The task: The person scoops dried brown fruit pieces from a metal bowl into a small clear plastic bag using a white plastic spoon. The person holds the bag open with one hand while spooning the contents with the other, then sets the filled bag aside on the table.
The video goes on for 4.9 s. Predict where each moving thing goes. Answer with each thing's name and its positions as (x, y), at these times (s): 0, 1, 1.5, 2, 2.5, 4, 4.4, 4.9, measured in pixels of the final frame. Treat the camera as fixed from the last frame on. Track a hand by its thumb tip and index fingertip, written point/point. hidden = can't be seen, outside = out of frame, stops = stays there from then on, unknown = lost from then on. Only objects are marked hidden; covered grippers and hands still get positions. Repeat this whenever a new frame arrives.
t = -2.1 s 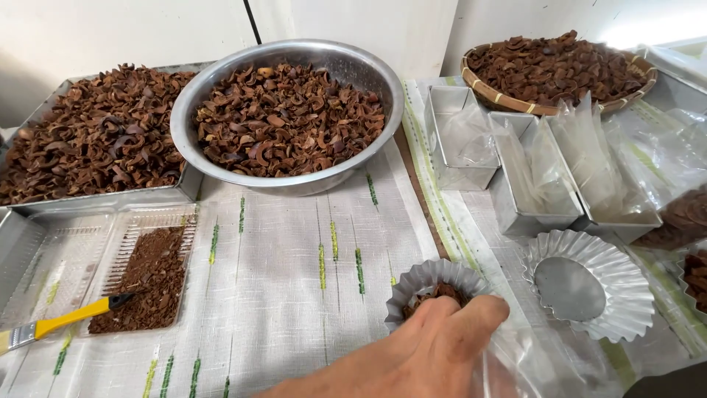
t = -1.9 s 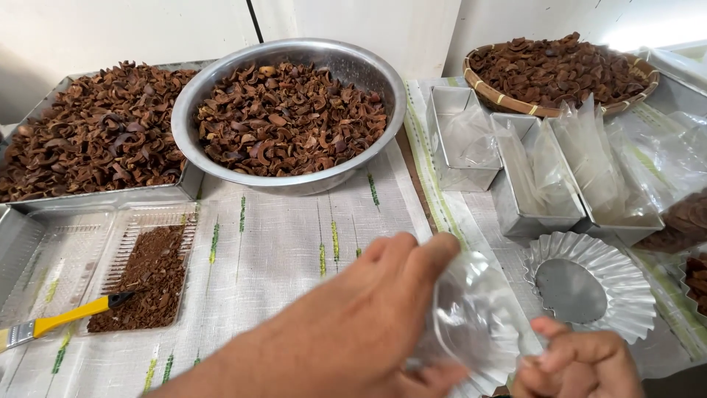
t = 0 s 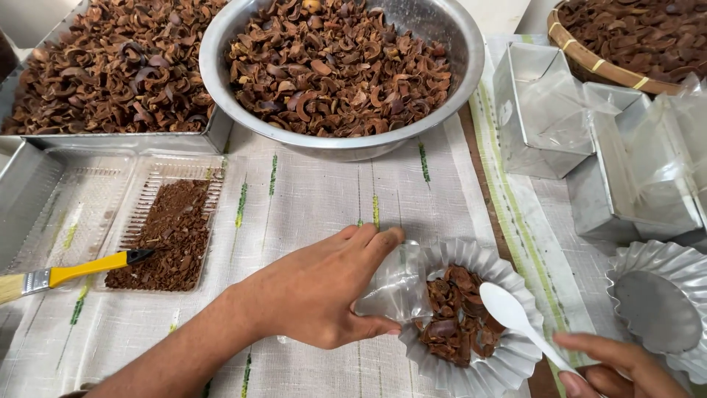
small clear plastic bag: (395, 287) (407, 286) (406, 286) (406, 281) (411, 292) (420, 295) (419, 292) (425, 310)
white plastic spoon: (526, 326) (514, 308) (507, 298) (495, 286) (456, 291) (501, 329) (540, 306) (462, 305)
portion of dried brown fruit pieces: (458, 315) (458, 315) (458, 315) (466, 313) (465, 322) (473, 327) (490, 307) (477, 319)
left hand: (397, 337)/(400, 244) (411, 338)/(405, 237) (411, 334)/(402, 238) (417, 331)/(408, 238) (422, 346)/(413, 243) (426, 346)/(416, 246) (427, 345)/(413, 245) (426, 370)/(421, 265)

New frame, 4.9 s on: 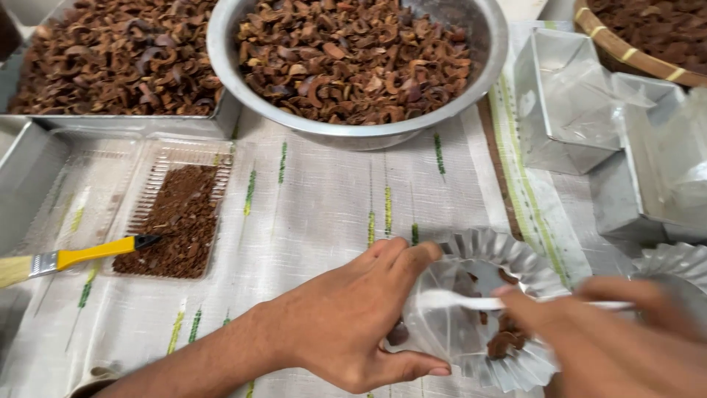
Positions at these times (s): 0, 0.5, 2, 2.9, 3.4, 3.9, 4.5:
small clear plastic bag: (442, 310) (438, 313) (446, 308) (437, 311) (439, 314) (441, 306) (428, 299)
white plastic spoon: (477, 303) (473, 311) hidden (499, 313) (479, 330) (493, 334) (501, 286)
portion of dried brown fruit pieces: (506, 329) (506, 329) (506, 329) (475, 288) (468, 264) stops
left hand: (443, 372)/(438, 261) (441, 373)/(437, 265) (452, 353)/(434, 269) (449, 376)/(441, 258) (447, 385)/(441, 266) (446, 372)/(436, 259) (434, 336)/(422, 253)
right hand: (561, 337)/(512, 290) (545, 337)/(509, 299) outside/(554, 358) (576, 336)/(538, 292) (506, 361)/(469, 315) (586, 376)/(547, 316) (585, 300)/(546, 283)

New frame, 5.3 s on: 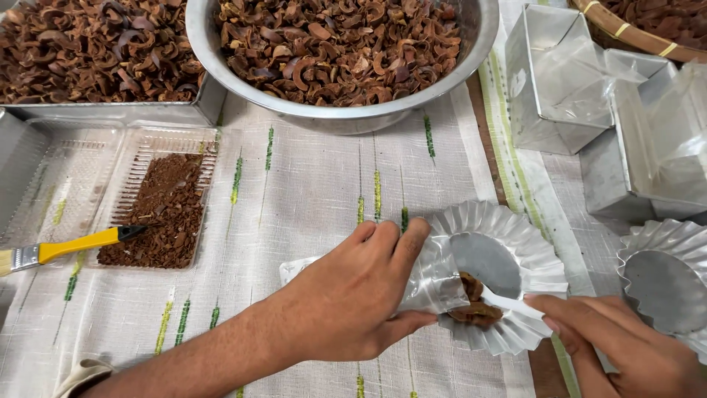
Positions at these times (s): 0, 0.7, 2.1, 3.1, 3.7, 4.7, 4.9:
small clear plastic bag: (429, 282) (424, 296) (435, 297) (442, 287) (457, 287) (409, 257) (419, 272)
white plastic spoon: (508, 303) (513, 280) (532, 261) (510, 321) (522, 333) (492, 260) (520, 253)
portion of dried brown fruit pieces: (473, 303) (469, 287) (484, 313) (467, 318) (475, 327) (456, 279) (456, 279)
left hand: (436, 319)/(411, 245) (438, 343)/(423, 228) (437, 340)/(433, 252) (448, 326)/(437, 236) (460, 325)/(440, 248) (424, 299)/(396, 222) (422, 314)/(412, 237)
right hand: (559, 317)/(529, 296) (600, 294)/(570, 259) (612, 278)/(588, 259) (562, 346)/(533, 315) (562, 353)/(545, 324) (629, 277)/(570, 246) (594, 252)/(569, 240)

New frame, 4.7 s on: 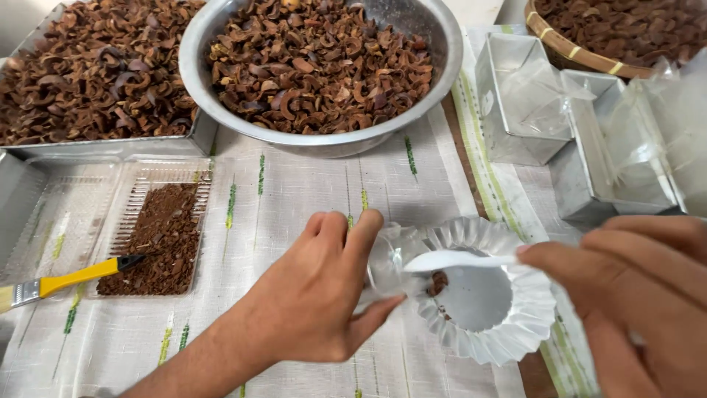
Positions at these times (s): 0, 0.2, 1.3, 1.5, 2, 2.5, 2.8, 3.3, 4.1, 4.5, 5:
small clear plastic bag: (392, 263) (404, 278) (400, 255) (416, 291) (405, 273) (412, 289) (421, 295) (420, 290) (333, 228) (350, 232) (367, 237)
white plastic spoon: (466, 261) (495, 254) (502, 300) (484, 302) (527, 271) (488, 265) (481, 305) (520, 304) (575, 364) (631, 362) outside
fluted metal bowl: (481, 290) (481, 290) (481, 290) (481, 290) (481, 290) (481, 290) (481, 290) (481, 290) (481, 290) (508, 314) (670, 270)
portion of dried brown fruit pieces: (437, 283) (437, 283) (446, 302) (455, 293) (478, 269) hidden hidden hidden (340, 249) (352, 249) (356, 258)
left hand: (408, 302)/(378, 232) (409, 317)/(395, 245) (415, 300)/(388, 216) (422, 326)/(413, 248) (414, 314)/(401, 233) (420, 327)/(410, 246) (423, 337)/(420, 264) (428, 340)/(416, 248) (383, 259)/(338, 191) (388, 270)/(326, 185) (392, 276)/(354, 196)
right hand: (584, 268)/(531, 244) (559, 249)/(536, 239) (550, 310)/(531, 291) (532, 324)/(509, 294) (587, 288)/(553, 271) (574, 272)/(525, 249) (550, 315)/(515, 294) (587, 333)/(550, 304) (572, 376)/(551, 332) outside/(526, 376) (687, 341)/(682, 325)

